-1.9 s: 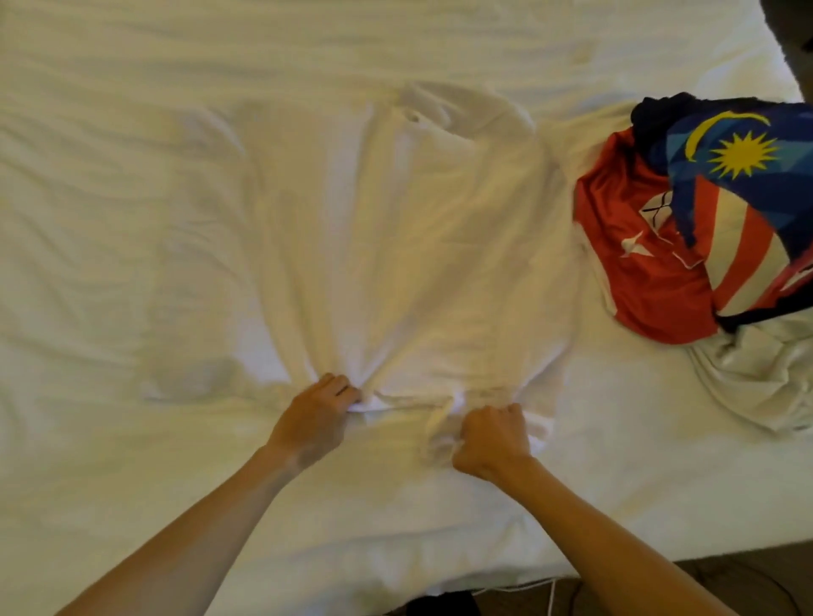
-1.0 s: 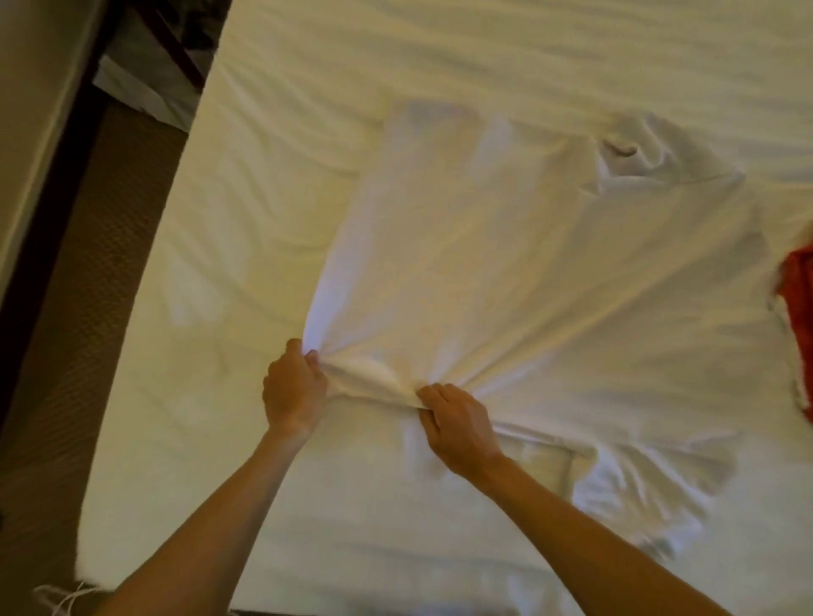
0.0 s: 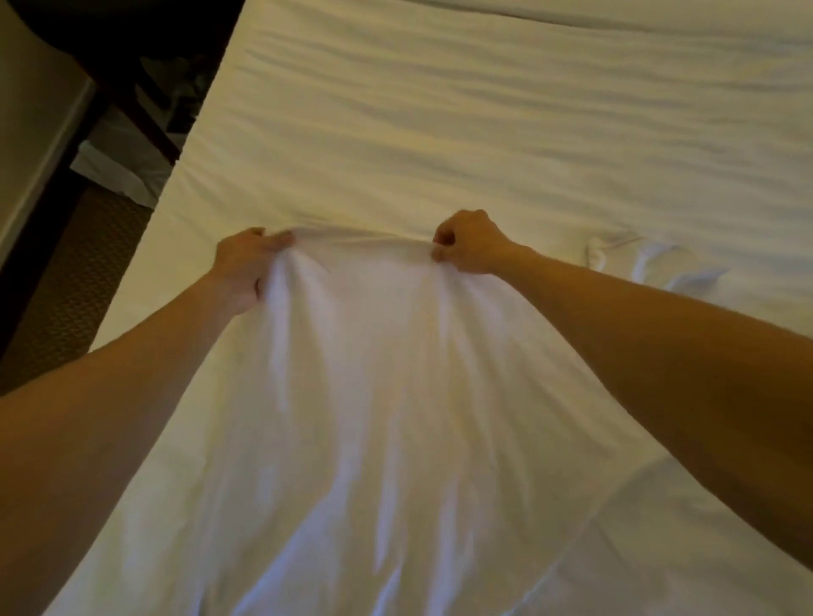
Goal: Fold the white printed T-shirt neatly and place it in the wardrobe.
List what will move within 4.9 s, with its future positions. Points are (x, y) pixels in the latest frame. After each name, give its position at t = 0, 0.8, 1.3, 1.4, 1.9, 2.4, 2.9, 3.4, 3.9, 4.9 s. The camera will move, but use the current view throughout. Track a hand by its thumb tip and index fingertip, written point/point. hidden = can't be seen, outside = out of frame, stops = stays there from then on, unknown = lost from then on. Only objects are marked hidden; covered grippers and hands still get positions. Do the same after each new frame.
white printed T-shirt: (470, 438) (513, 461) (486, 470) (488, 458) (468, 490) (455, 454) (468, 431) (468, 431) (518, 417) (518, 464)
left hand: (295, 246)/(289, 241) (239, 433)/(226, 470) (151, 596)/outside (156, 591)/outside (235, 343)/(224, 400) (249, 260)/(232, 260) (327, 312)/(291, 281) (551, 416)/(546, 367) (585, 426)/(576, 375) (579, 530)/(550, 465)
right hand: (436, 252)/(440, 253) (370, 465)/(384, 410) (327, 540)/(347, 472) (322, 540)/(346, 470) (348, 479)/(365, 417) (349, 478)/(362, 415) (493, 403)/(513, 361) (703, 336)/(738, 321) (712, 324)/(724, 350) (777, 569)/outside

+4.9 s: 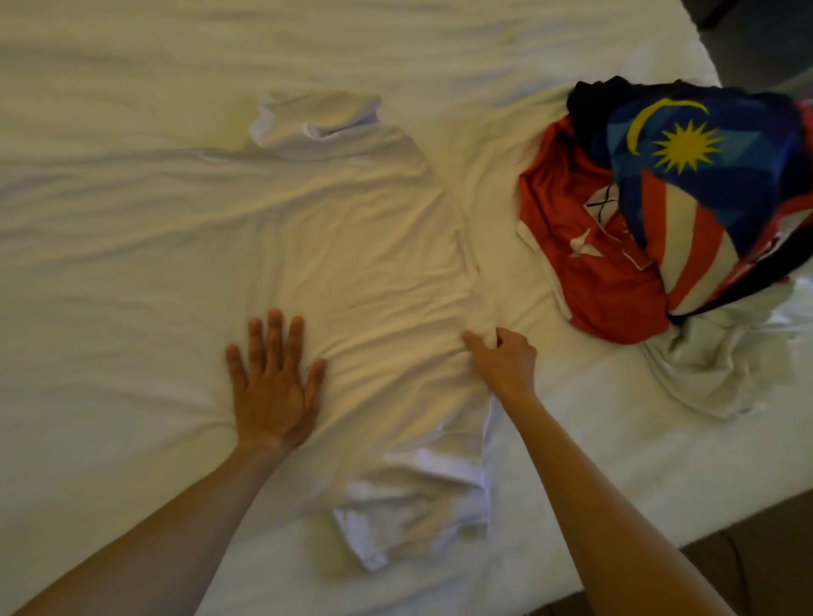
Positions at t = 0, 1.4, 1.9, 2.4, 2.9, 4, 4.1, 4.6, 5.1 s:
white printed T-shirt: (210, 324) (217, 358) (172, 377) (183, 370) (193, 355) (205, 292) (219, 297) (255, 291) (211, 300)
left hand: (318, 362)/(293, 323) (234, 544)/(247, 483) (219, 578)/(239, 494) (305, 543)/(314, 474) (238, 530)/(255, 493) (213, 412)/(216, 382) (182, 449)/(184, 402) outside outside
right hand: (474, 327)/(487, 353) (366, 592)/(354, 541) (377, 560)/(375, 507) (389, 571)/(409, 486) (455, 507)/(439, 495) (408, 386)/(431, 339) (336, 415)/(336, 362) (226, 442)/(236, 381) (236, 436)/(267, 431)

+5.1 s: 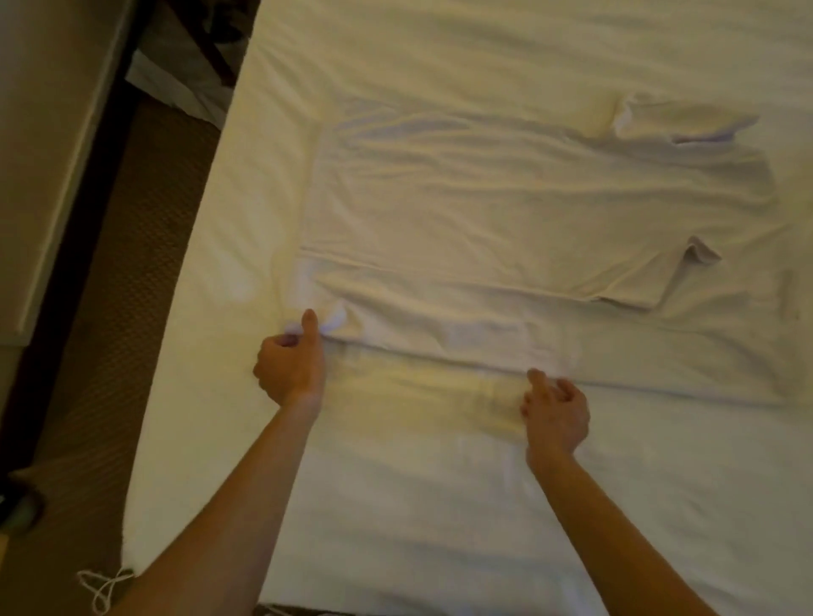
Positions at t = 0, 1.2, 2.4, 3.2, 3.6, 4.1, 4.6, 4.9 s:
white printed T-shirt: (533, 254) (475, 309) (525, 331) (539, 320) (553, 328) (504, 314) (516, 317) (517, 317)
left hand: (305, 314)/(301, 344) (354, 406)/(305, 383) (649, 417)/(635, 391) (645, 455)/(651, 410) (653, 456)/(654, 411) (599, 348)/(561, 337) (625, 341)/(633, 333) (603, 418)/(609, 416)
right hand: (529, 371)/(542, 378) (568, 424)/(555, 436) (737, 395)/(758, 361) (756, 457)/(774, 456) (776, 456)/(782, 436) (703, 371)/(740, 336) (743, 339)/(755, 331) (733, 436)/(722, 427)

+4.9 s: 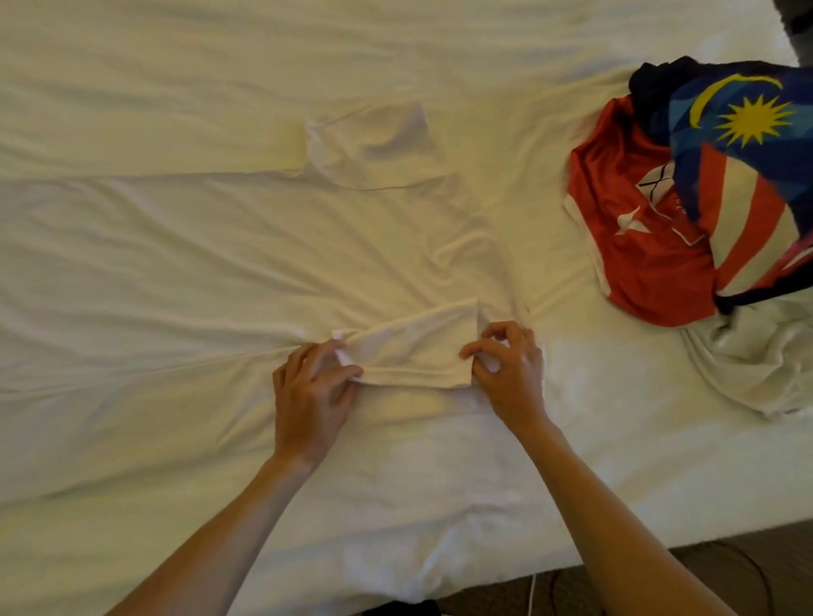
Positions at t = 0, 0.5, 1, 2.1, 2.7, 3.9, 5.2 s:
white printed T-shirt: (241, 305) (260, 308) (260, 308) (260, 308) (252, 303) (253, 333) (262, 346)
left hand: (352, 382)/(358, 378) (327, 402)/(328, 373) (61, 420)/(51, 383) (108, 371)/(99, 335) (253, 190)/(262, 166) (273, 312)/(277, 304) outside
right hand: (479, 362)/(464, 357) (383, 396)/(363, 375) (262, 413)/(281, 361) (259, 415)/(239, 369) (382, 131)/(423, 106) (450, 332)/(477, 296) (300, 306)/(291, 301)

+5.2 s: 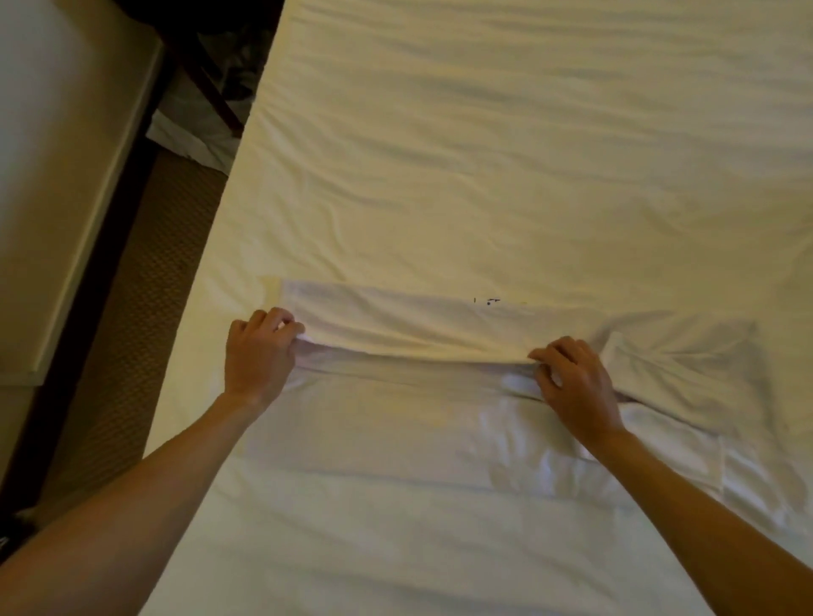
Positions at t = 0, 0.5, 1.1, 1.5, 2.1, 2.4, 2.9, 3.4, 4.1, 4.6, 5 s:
white printed T-shirt: (508, 394) (512, 394) (472, 387) (499, 396) (504, 396) (503, 391) (500, 389) (506, 395) stops
left hand: (285, 342)/(297, 335) (297, 373)/(292, 337) (601, 380)/(577, 351) (626, 388)/(616, 384) (605, 381)/(590, 392) (578, 385)/(573, 395) (574, 386)/(566, 394) (582, 387)/(573, 391) (444, 347)/(441, 309) (287, 305)/(290, 275) (310, 289)/(299, 294)
right hand: (546, 365)/(539, 358) (533, 397)/(523, 375) (684, 406)/(703, 414) (757, 404)/(761, 394) (701, 376)/(702, 334) (748, 365)/(751, 371) (753, 349)/(766, 341) (608, 414)/(611, 372) (522, 420)/(559, 379) (323, 475)/(344, 404) (296, 427)/(284, 422)

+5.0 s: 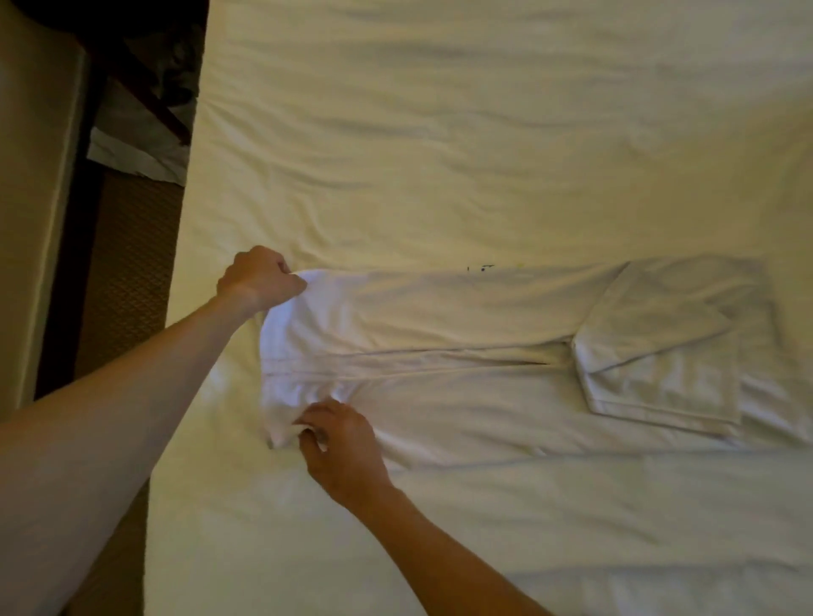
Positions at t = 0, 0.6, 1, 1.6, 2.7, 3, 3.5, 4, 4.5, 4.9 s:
white printed T-shirt: (527, 362) (595, 359) (604, 361) (579, 375) (592, 360) (568, 371) (572, 379) (569, 383) (559, 384) (573, 389)
left hand: (300, 285)/(289, 292) (476, 272)/(471, 262) (443, 270)/(466, 260) (382, 322)/(377, 318) (561, 270)/(549, 275) (500, 300)/(497, 325) (519, 393)/(491, 391) (481, 375)/(489, 390) (626, 335)/(619, 279) (655, 353)/(640, 310)
right hand: (312, 431)/(298, 428) (528, 406)/(531, 413) (519, 429)/(555, 423) (431, 477)/(441, 502) (629, 427)/(625, 430) (615, 441)/(606, 437) (691, 446)/(690, 468) (695, 445)/(688, 466) (678, 455)/(687, 482) (682, 469)/(676, 471)

